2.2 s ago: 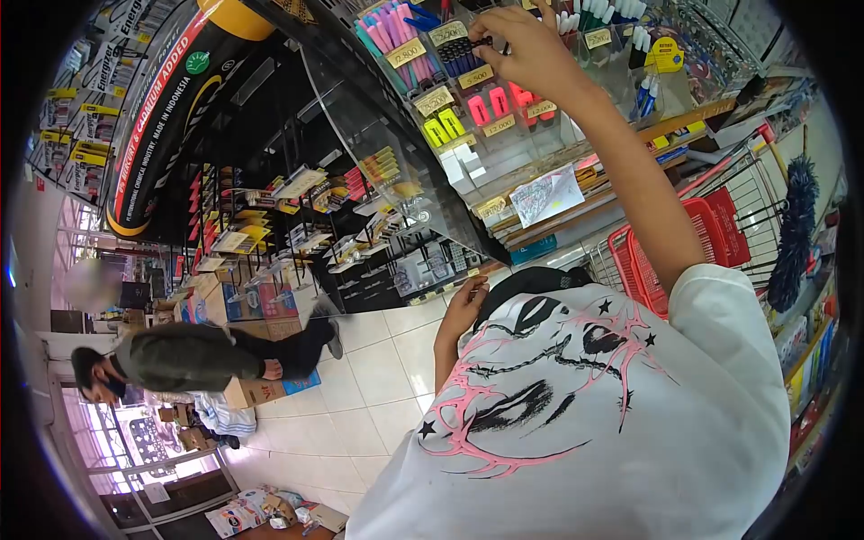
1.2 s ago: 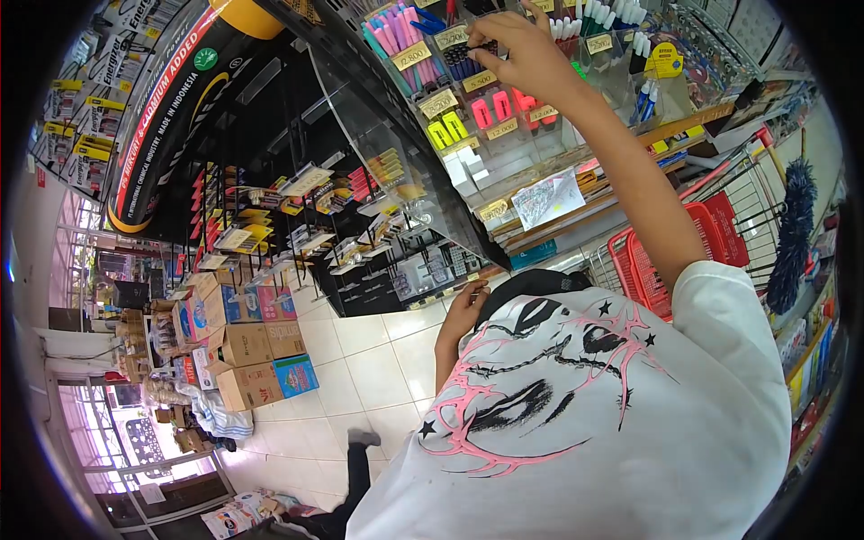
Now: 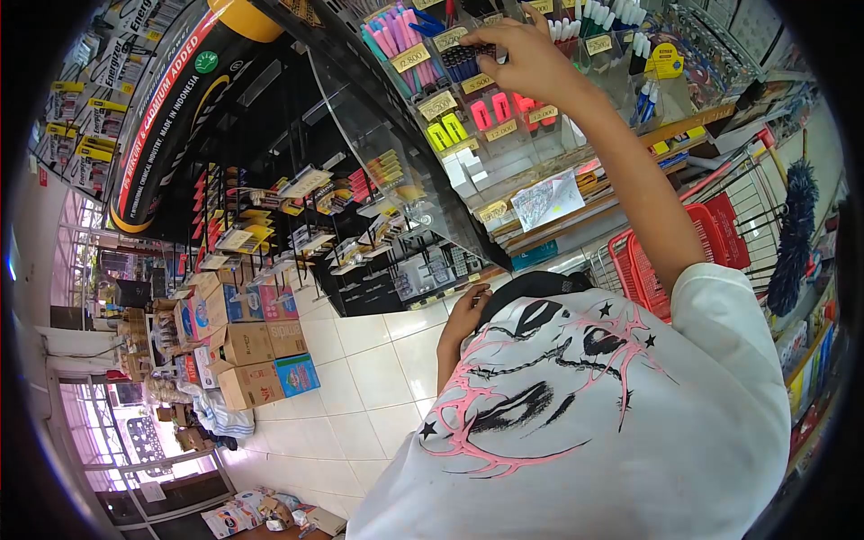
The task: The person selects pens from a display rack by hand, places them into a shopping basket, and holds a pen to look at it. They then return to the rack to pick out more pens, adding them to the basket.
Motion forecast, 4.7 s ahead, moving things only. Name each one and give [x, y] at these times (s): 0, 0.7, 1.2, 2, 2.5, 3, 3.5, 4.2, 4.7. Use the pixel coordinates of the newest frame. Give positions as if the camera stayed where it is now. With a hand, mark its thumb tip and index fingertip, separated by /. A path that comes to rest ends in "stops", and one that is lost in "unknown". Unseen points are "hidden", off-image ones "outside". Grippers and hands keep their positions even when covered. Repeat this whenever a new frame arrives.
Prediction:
left hand: [488, 294]/[488, 285] [487, 297]/[488, 288] [485, 295]/[486, 289] [466, 187]/[477, 168] [419, 43]/[455, 39] [428, 43]/[459, 44] [430, 43]/[460, 48] [429, 37]/[458, 41] [436, 36]/[467, 46]
right hand: [487, 60]/[467, 41] [470, 70]/[446, 50] [474, 66]/[448, 52] [481, 40]/[453, 21] [477, 40]/[468, 32] [475, 39]/[466, 33] [492, 55]/[479, 40] [494, 55]/[476, 30] [491, 48]/[481, 36]

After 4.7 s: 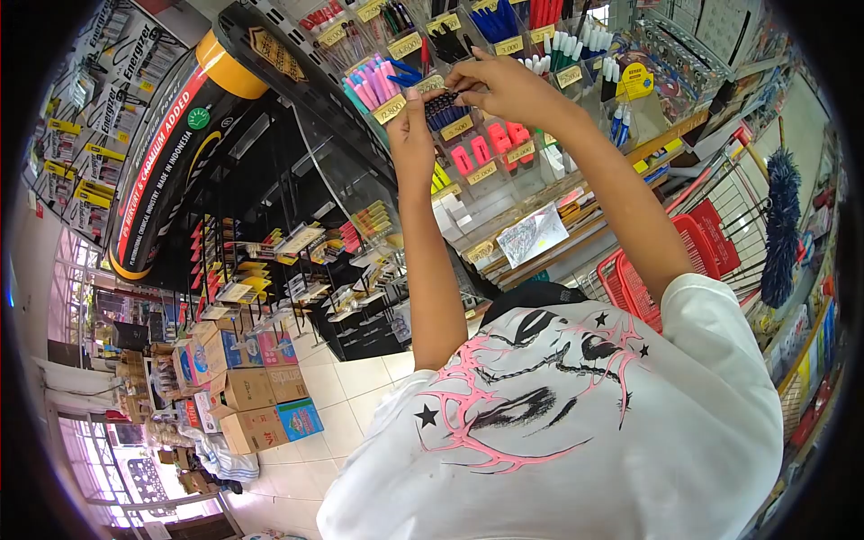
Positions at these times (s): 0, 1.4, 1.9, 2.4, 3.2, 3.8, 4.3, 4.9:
left hand: [412, 90]/[443, 96] [416, 94]/[440, 96] [412, 98]/[439, 97] [411, 114]/[427, 93] [423, 154]/[432, 126] [596, 272]/[597, 256] [638, 298]/[629, 286] [630, 299]/[627, 296]
right hand: [465, 96]/[454, 85] [459, 102]/[449, 87] [476, 108]/[466, 83] [625, 184]/[624, 175] [656, 251]/[649, 265] [684, 275]/[685, 285] [700, 307]/[705, 307] [697, 308]/[704, 314]

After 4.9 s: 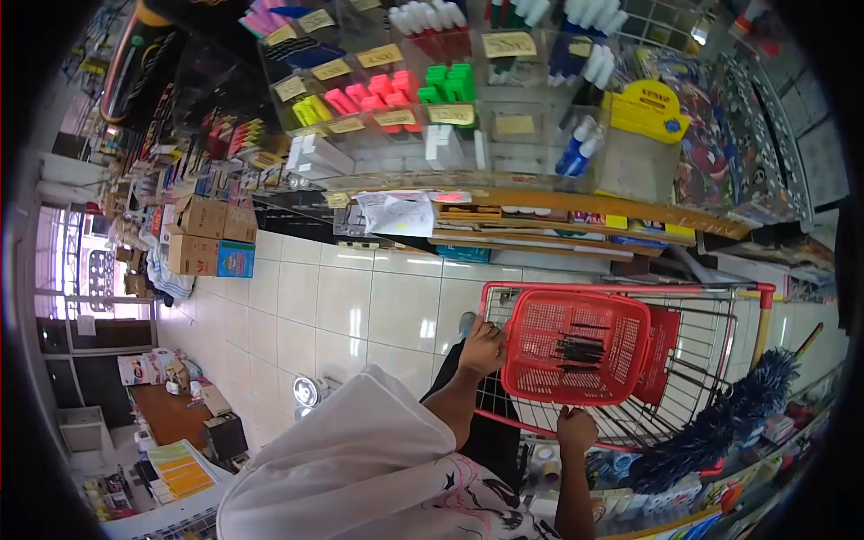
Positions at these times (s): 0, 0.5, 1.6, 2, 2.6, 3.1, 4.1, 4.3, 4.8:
black pen: hidden hidden hidden [572, 341] [537, 372] [611, 411] [200, 3] outside hidden
left hand: [501, 343]/[501, 338] [506, 342]/[504, 340] [505, 341]/[506, 339] [509, 347]/[509, 344] [500, 372]/[503, 369] [532, 409]/[546, 384] outside outside [323, 107]/[295, 85]
right hand: [567, 408]/[571, 419] [564, 410]/[570, 419] [564, 345]/[564, 331] [562, 346]/[560, 338] [564, 375]/[568, 372] [667, 440]/[669, 428] [583, 438]/[587, 439] [587, 435]/[589, 437] [592, 434]/[593, 435]

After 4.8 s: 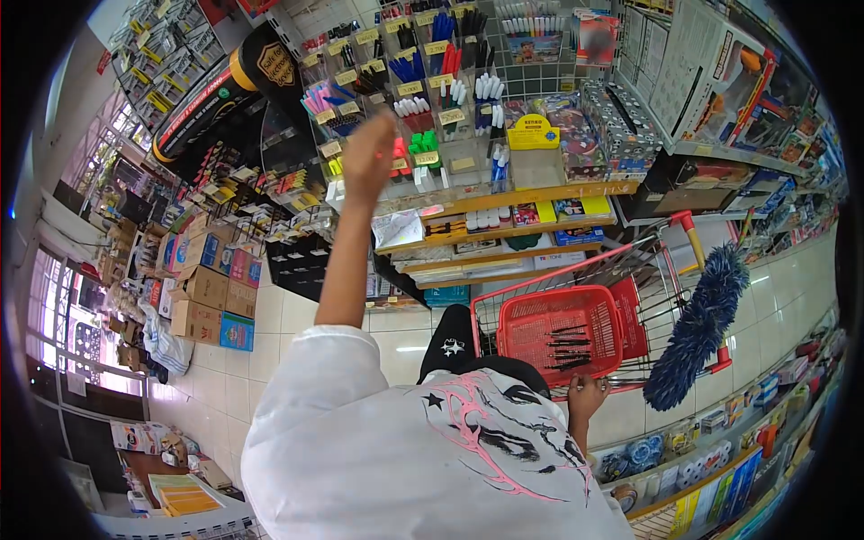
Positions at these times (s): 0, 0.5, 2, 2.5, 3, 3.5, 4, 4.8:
left hand: [392, 130]/[389, 121] [411, 161]/[412, 152] [360, 91]/[352, 86] [365, 108]/[363, 105] [364, 112]/[362, 108] [365, 115]/[367, 115] [363, 114]/[368, 117] [370, 120]/[378, 115]

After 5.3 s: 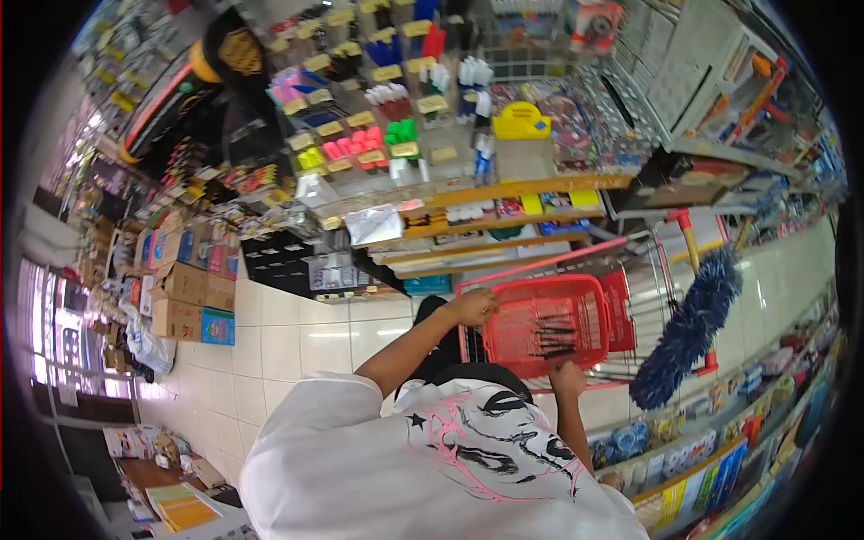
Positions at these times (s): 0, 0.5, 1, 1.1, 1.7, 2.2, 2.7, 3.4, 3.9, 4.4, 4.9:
black pen: hidden hidden hidden hidden [547, 346] [528, 344] [537, 328] [288, 76] [324, 78] [335, 97] [334, 110]
left hand: [490, 314]/[495, 311] [494, 330]/[486, 324] [487, 339]/[482, 335] [487, 338]/[482, 334] [485, 342]/[480, 339] [506, 340]/[511, 323] [531, 335]/[539, 327] [275, 69]/[269, 61] [317, 73]/[311, 64] [330, 88]/[325, 83] [335, 101]/[324, 96]
right hand: [554, 365]/[562, 371] [535, 355]/[540, 362] [528, 341]/[525, 350] [527, 342]/[524, 352] [529, 347]/[527, 355] [544, 368]/[552, 367] [544, 327]/[543, 325] [540, 386]/[553, 385] [539, 381]/[545, 379] [528, 381]/[540, 378] [526, 381]/[541, 378]

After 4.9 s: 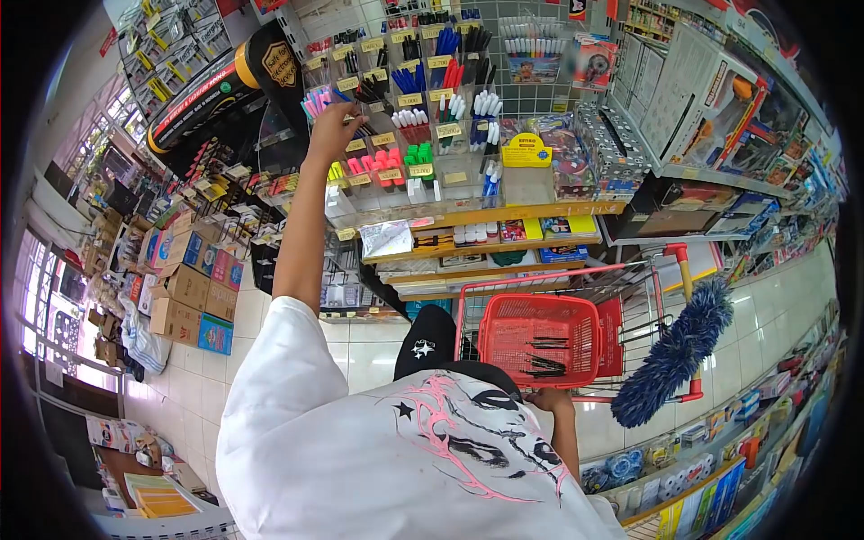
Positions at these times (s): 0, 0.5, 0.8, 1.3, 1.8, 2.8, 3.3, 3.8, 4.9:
right hand: [522, 395]/[537, 394] [524, 400]/[537, 401] [524, 402]/[541, 405] [527, 407]/[545, 409] [530, 405]/[546, 409] [535, 404]/[549, 407] [541, 389]/[551, 394] [552, 391]/[563, 400] [558, 391]/[572, 401]

